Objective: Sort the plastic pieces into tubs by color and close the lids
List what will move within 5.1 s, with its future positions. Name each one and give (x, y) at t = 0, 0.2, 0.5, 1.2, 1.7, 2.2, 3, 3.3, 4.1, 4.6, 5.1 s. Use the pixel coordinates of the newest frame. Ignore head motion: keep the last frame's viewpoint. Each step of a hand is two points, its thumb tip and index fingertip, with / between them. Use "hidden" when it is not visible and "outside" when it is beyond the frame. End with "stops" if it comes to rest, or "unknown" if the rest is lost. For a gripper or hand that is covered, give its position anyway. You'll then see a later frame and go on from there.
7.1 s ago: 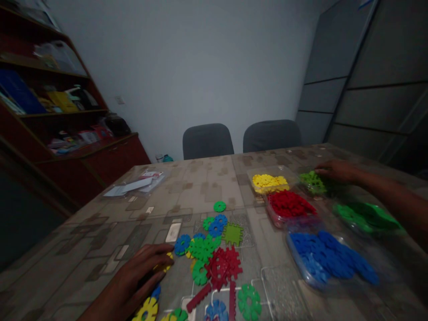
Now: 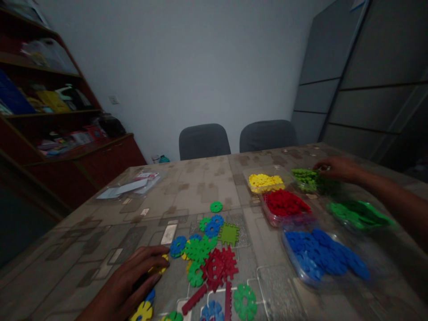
right hand: (316, 173)/(315, 170) (310, 174)/(308, 171) (306, 172)/(304, 169) (303, 176)/(299, 171) (309, 174)/(311, 171) unknown

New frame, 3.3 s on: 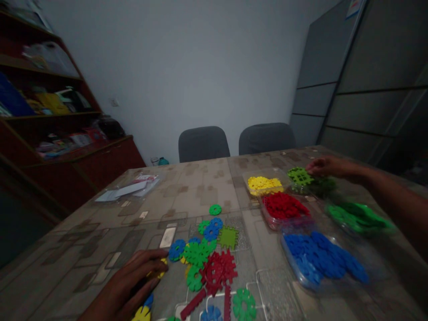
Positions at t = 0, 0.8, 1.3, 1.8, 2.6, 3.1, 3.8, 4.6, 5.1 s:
lime green solid square toothed piece: (228, 237) (228, 237) (228, 237) (228, 237) (228, 237) (228, 237) (224, 239) (280, 172) hidden

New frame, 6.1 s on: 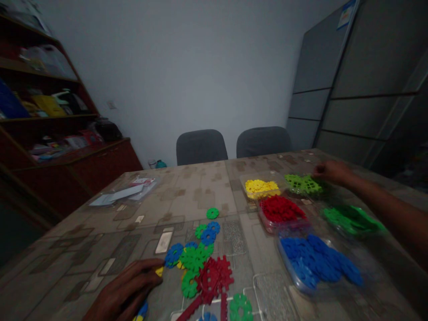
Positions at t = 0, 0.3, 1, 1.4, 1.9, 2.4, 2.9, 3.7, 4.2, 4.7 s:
right hand: (311, 176)/(311, 175) (310, 178)/(311, 177) (295, 179)/(293, 175) (309, 174)/(311, 172) (316, 176)/(318, 173) (309, 173)/(309, 170) (309, 172)/(310, 170) (307, 176)/(306, 174) (309, 174)/(308, 171) (300, 176)/(299, 174)

